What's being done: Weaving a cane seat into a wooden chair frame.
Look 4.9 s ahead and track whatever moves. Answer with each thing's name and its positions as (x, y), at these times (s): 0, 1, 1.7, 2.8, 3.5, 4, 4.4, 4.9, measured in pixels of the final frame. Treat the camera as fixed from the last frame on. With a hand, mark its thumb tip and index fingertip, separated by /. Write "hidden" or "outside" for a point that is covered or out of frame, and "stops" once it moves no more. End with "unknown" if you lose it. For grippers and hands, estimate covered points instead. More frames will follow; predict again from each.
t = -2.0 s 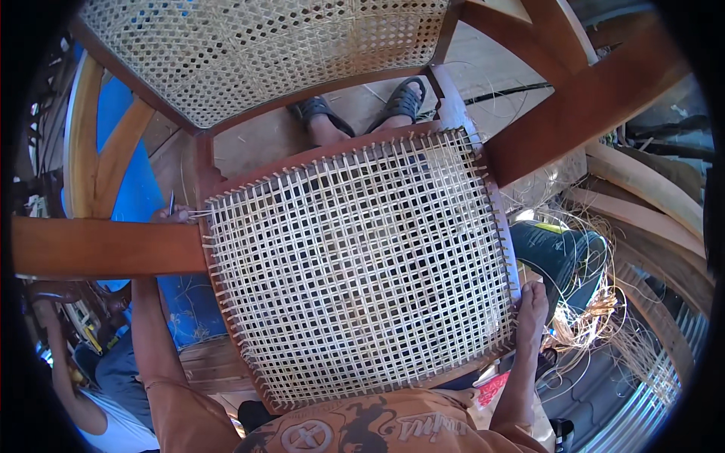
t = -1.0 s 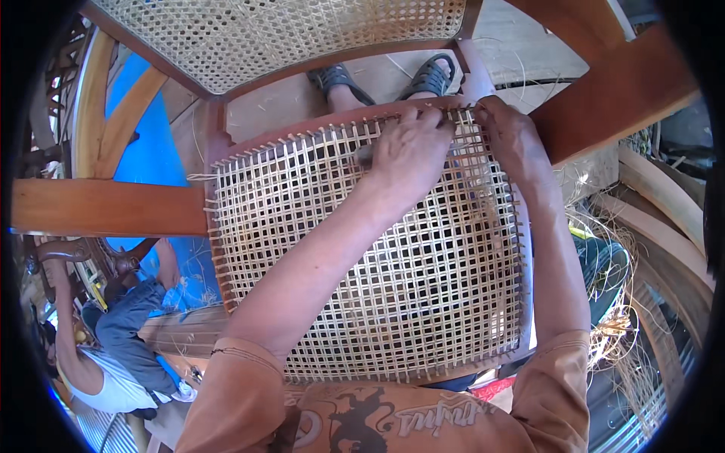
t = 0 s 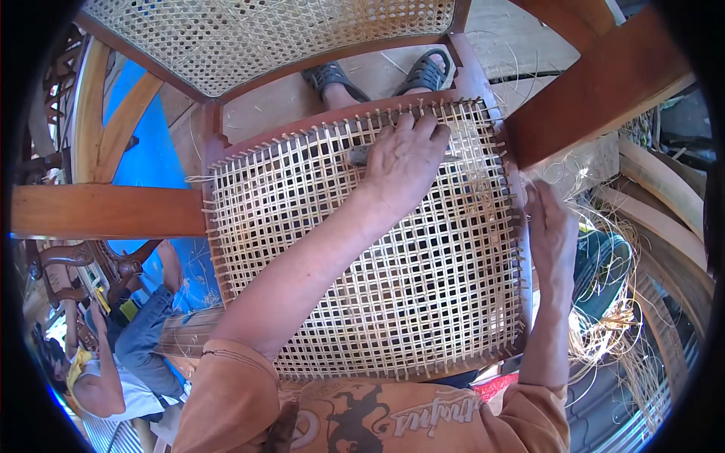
small knife with grey handle: (369, 156) (368, 156) (391, 146) (191, 159) (170, 150) (178, 146) (193, 151) (179, 148)
long thin cane strand: (199, 179) (199, 179) (199, 179) (238, 169) (201, 174) (196, 160) (214, 167) (219, 155)
left hand: (425, 151)/(441, 128) (429, 152)/(443, 127) (450, 140)/(458, 120) (196, 159)/(199, 162) (187, 156)/(195, 157) (193, 165)/(205, 154) (203, 165)/(209, 163) (193, 161)/(197, 157)
right hand: (532, 193)/(529, 186) (531, 206)/(526, 204) (532, 206)/(526, 207) (241, 190)/(247, 190) (201, 165)/(210, 163) (190, 157)/(192, 166) (210, 166)/(214, 171) (199, 156)/(203, 164)

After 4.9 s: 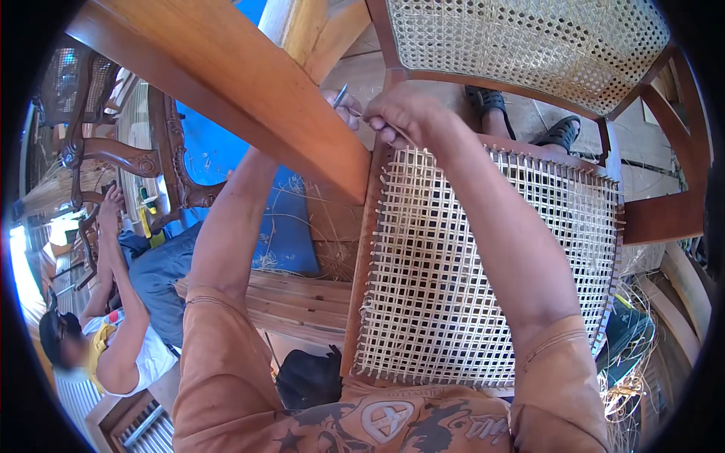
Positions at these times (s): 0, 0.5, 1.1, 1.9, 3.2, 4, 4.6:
long thin cane strand: (391, 127) (373, 125) (338, 129) hidden (384, 124) (358, 140) (516, 169)
left hand: (354, 118)/(355, 116) (354, 117)/(356, 112) (355, 116)/(340, 127) (347, 136)/(345, 119) (317, 128)/(328, 130) (312, 126)/(323, 127) (302, 150)/(296, 149)
right hand: (371, 117)/(373, 127) (382, 126)/(388, 133) (420, 195)/(424, 165) (635, 192)/(632, 177) (659, 188)/(656, 181) (659, 195)/(655, 190) (639, 201)/(639, 193)

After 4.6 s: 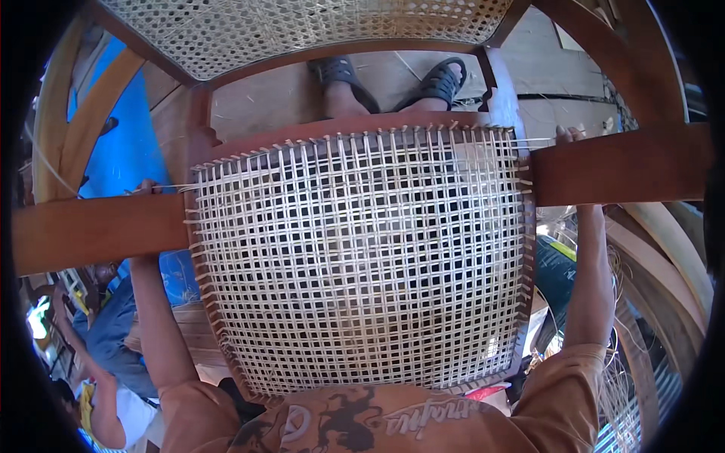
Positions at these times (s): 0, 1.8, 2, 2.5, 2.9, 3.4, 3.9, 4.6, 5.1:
long thin cane strand: (351, 156) (359, 155) (361, 157) (366, 155) (366, 155) (311, 161) (310, 152) (321, 152) (298, 159)
left hand: (160, 197)/(156, 198) (146, 203)/(150, 190) (142, 203)/(149, 192) (146, 200)/(152, 191) (156, 200)/(161, 192) (164, 191)/(165, 182) (172, 189)/(171, 178) (172, 194)/(170, 180) (180, 189)/(175, 177)
right hand: (563, 143)/(562, 132) (562, 115)/(548, 104) (573, 107)/(561, 95) (603, 128)/(596, 116) (606, 127)/(597, 119) (629, 190)/(625, 192) (418, 261)/(417, 250) (355, 257)/(362, 251) (301, 177)/(301, 169)

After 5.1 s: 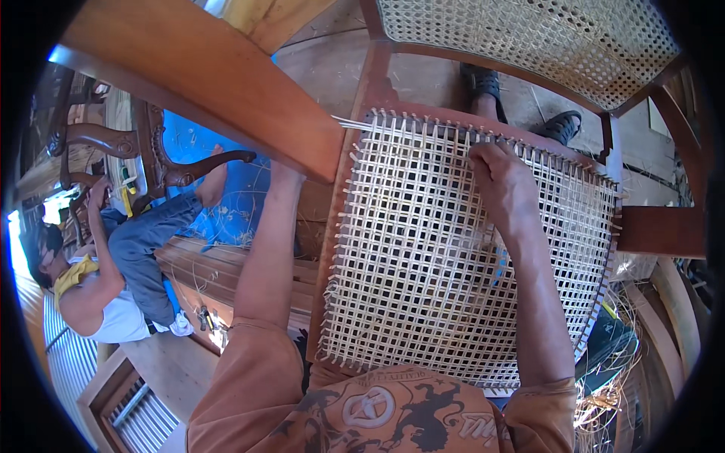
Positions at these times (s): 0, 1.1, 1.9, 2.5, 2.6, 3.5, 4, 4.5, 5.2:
long thin cane strand: (464, 145) (497, 155) (497, 153) (497, 153) (497, 153) (501, 157) (501, 156) (495, 150) (496, 150)
left hand: (317, 127)/(311, 113) (301, 110)/(294, 98) (302, 108)/(293, 95) (290, 107)/(282, 94) (289, 107)/(280, 94) (282, 110)/(272, 96) (281, 112)/(272, 98) unknown
right hand: (475, 161)/(473, 154) (626, 187)/(625, 186) (630, 187)/(638, 183) (632, 201)/(629, 192) (627, 200)/(626, 194) (629, 195)/(627, 194) (625, 193)/(624, 191) (631, 179)/(631, 175) (609, 195)/(606, 192)

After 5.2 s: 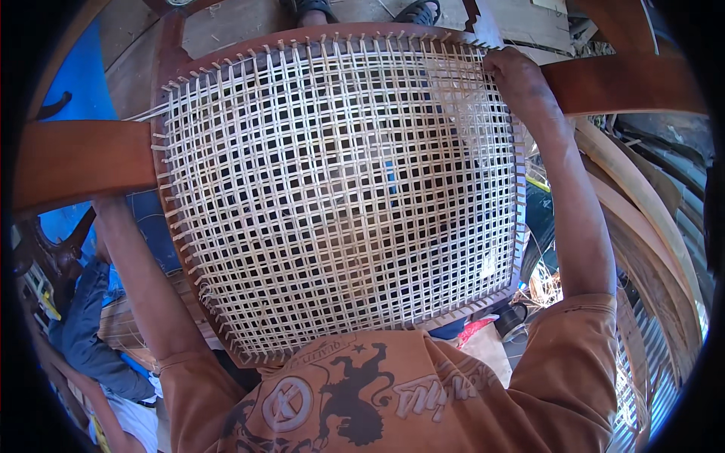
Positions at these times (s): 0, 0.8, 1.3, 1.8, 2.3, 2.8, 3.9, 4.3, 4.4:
small knife with grey handle: hidden hidden hidden (97, 276) (399, 61) (421, 48) (423, 34) (425, 40) (430, 41)
long thin cane strand: (334, 63) (338, 63) (332, 61) (337, 61) (416, 57) (428, 64) (446, 49) (451, 53) (451, 53)
right hand: (494, 66)/(488, 64) (497, 81)/(480, 64) (471, 70)/(465, 59) (475, 80)/(459, 61) (463, 70)/(448, 58) (453, 68)/(439, 49) (484, 46)/(473, 30) (483, 53)/(471, 35) (476, 52)/(468, 37)

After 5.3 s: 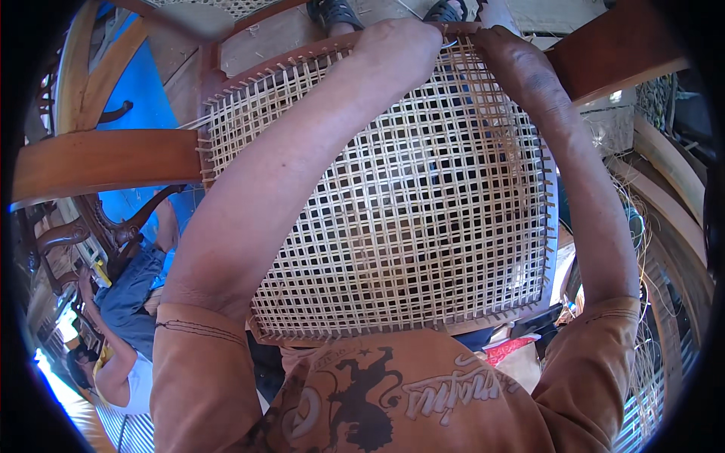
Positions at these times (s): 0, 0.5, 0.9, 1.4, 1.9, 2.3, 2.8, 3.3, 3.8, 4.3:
small knife with grey handle: (447, 44) (360, 104) (361, 112) (358, 114) (358, 116) stops
long thin cane strand: (460, 48) (491, 46) (494, 48) (492, 49) (493, 47) (480, 48) (476, 49) (475, 50) (479, 47) (488, 46)
left hand: (423, 52)/(420, 44) (424, 95)/(433, 70) (426, 104)/(433, 77) (425, 103)/(431, 70) (424, 106)/(436, 68) (421, 111)/(438, 71) (429, 102)/(441, 63) (433, 99)/(440, 66) (433, 97)/(439, 65) (438, 106)/(438, 78)
right hand: (487, 46)/(468, 30) (523, 25)/(519, 22) (531, 43)/(535, 44) (533, 40)/(531, 42) (529, 33)/(528, 34) (503, 42)/(502, 37) (500, 51)/(499, 44) (506, 56)/(494, 51) (512, 51)/(502, 41) (532, 36)/(530, 37)

